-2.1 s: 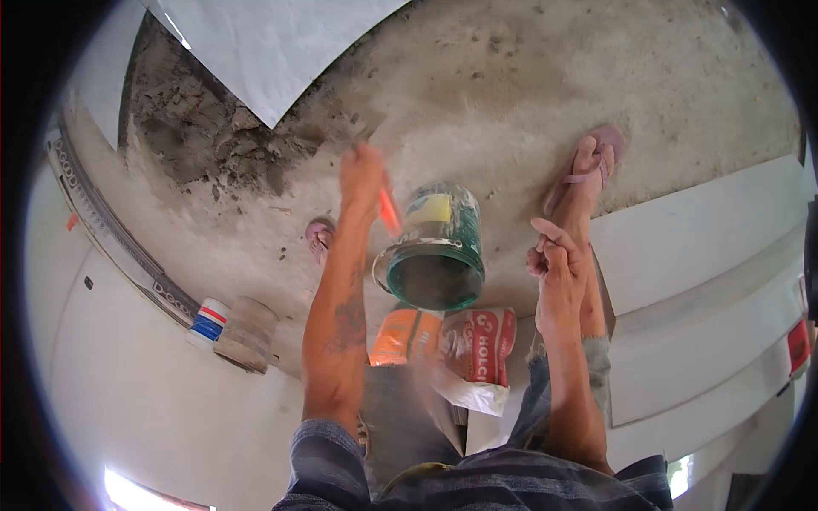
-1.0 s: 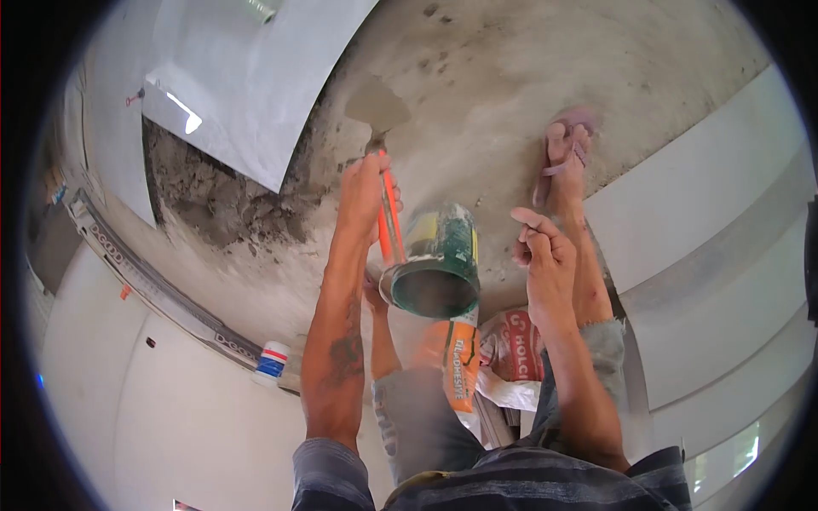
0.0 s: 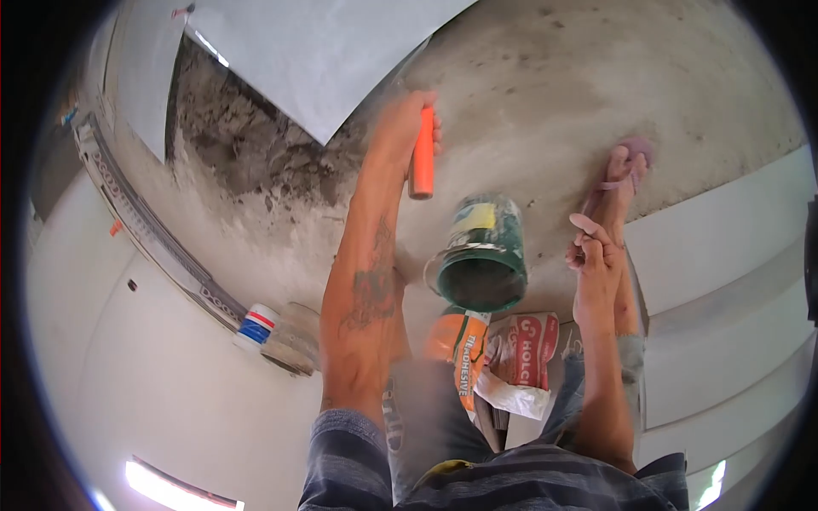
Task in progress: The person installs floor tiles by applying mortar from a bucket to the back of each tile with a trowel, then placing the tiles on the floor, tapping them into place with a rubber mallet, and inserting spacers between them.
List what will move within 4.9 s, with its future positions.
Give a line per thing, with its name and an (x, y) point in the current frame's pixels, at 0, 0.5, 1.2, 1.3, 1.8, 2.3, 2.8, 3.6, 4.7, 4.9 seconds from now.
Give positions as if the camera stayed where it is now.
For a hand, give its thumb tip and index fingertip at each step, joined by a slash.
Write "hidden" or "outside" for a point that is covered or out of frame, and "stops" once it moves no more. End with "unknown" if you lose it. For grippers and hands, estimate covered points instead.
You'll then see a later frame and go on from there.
trowel with orange handle: (423, 109) (314, 240) (569, 94) (551, 81) (366, 197) (344, 230) (281, 226) (320, 287) stops
small green bucket with yellow label: (482, 253) (482, 253) (482, 253) (482, 253) (482, 253) (482, 253) (482, 253) (412, 276) (289, 271) (344, 248)
blue sponge: hidden hidden hidden hidden hidden hidden hidden hidden (216, 310) (217, 263)
left hand: (433, 94)/(433, 108) (309, 233)/(318, 243) (559, 107)/(549, 96) (539, 102)/(525, 92) (356, 211)/(350, 209) (330, 242)/(324, 232) (277, 241)/(274, 236) (307, 315)/(301, 303) (210, 314)/(215, 295) (210, 265)/(218, 255)
right hand: (584, 241)/(573, 222) (535, 243)/(525, 229) (543, 228)/(532, 211) (555, 230)/(544, 212) (540, 246)/(534, 237) (523, 416)/(554, 392) (475, 430)/(503, 420) (419, 317)/(436, 304) (301, 291)/(300, 275) (363, 283)/(375, 254)

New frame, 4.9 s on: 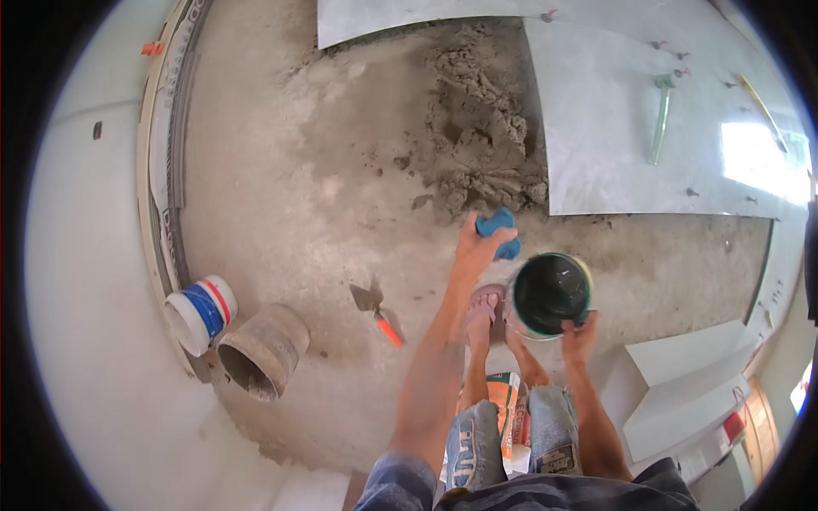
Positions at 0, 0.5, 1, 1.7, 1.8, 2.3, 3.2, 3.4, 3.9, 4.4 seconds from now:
small green bucket with yellow label: (551, 294) (604, 335) (550, 320) (490, 326) (498, 330) (505, 331) (507, 356) (521, 358) (536, 423) (522, 505)
blue sponge: (498, 234) (325, 259) (299, 141) (329, 208) (334, 191) (307, 122) (351, 147) (351, 116) (275, 227) outside
left hand: (504, 231)/(488, 224) (324, 251)/(319, 248) (297, 133)/(293, 135) (328, 198)/(325, 201) (327, 181)/(325, 182) (309, 111)/(303, 112) (345, 137)/(347, 130) (344, 105)/(345, 101) (273, 231)/(271, 207) outside
right hand: (566, 323)/(592, 307) (611, 363)/(621, 356) (556, 355)/(566, 349) (494, 361)/(509, 358) (500, 364)/(515, 362) (510, 363)/(520, 362) (497, 386)/(504, 386) (521, 385)/(522, 389) (529, 457)/(536, 453) outside

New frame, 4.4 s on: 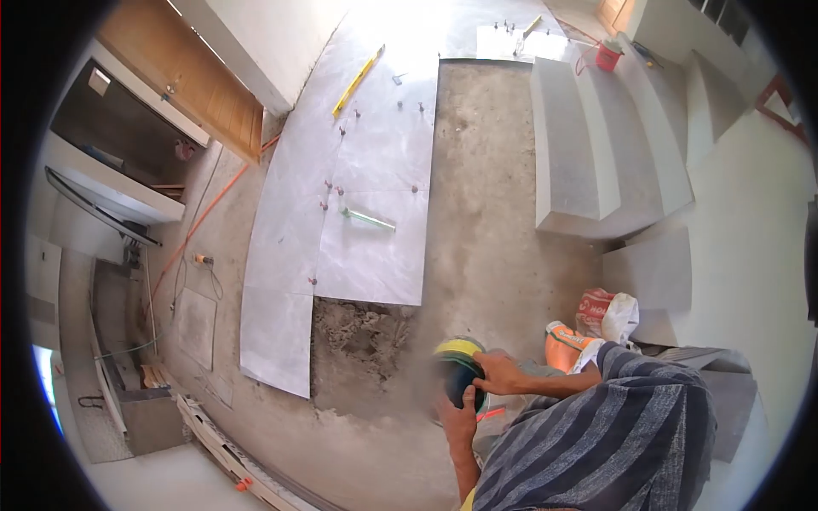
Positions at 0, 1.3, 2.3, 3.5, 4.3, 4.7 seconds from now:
small green bucket with yellow label: (459, 370) (611, 446) (624, 438) (617, 427) (619, 433) (611, 439)
left hand: (469, 389)/(441, 382) outside unknown
right hand: (477, 380)/(481, 363) (620, 453)/(622, 452) (635, 447)/(641, 440) (624, 432)/(630, 425) (613, 436)/(621, 430) (625, 447)/(629, 441)

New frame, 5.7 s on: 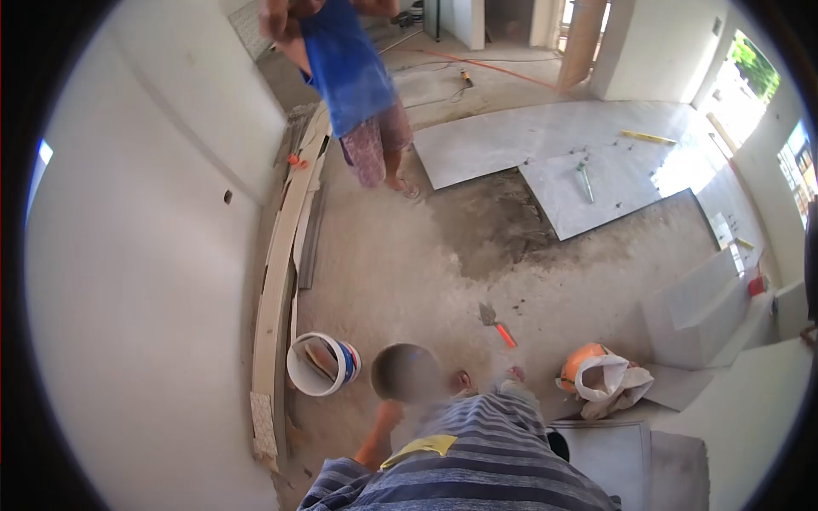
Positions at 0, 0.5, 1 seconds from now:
small green bucket with yellow label: (557, 446) (569, 436) (549, 476)
left hand: (402, 405)/(405, 410) (421, 366)/(417, 375) (422, 403)/(414, 409)
right hand: (549, 451)/(555, 453) (549, 454)/(556, 459) (532, 477)/(538, 484)

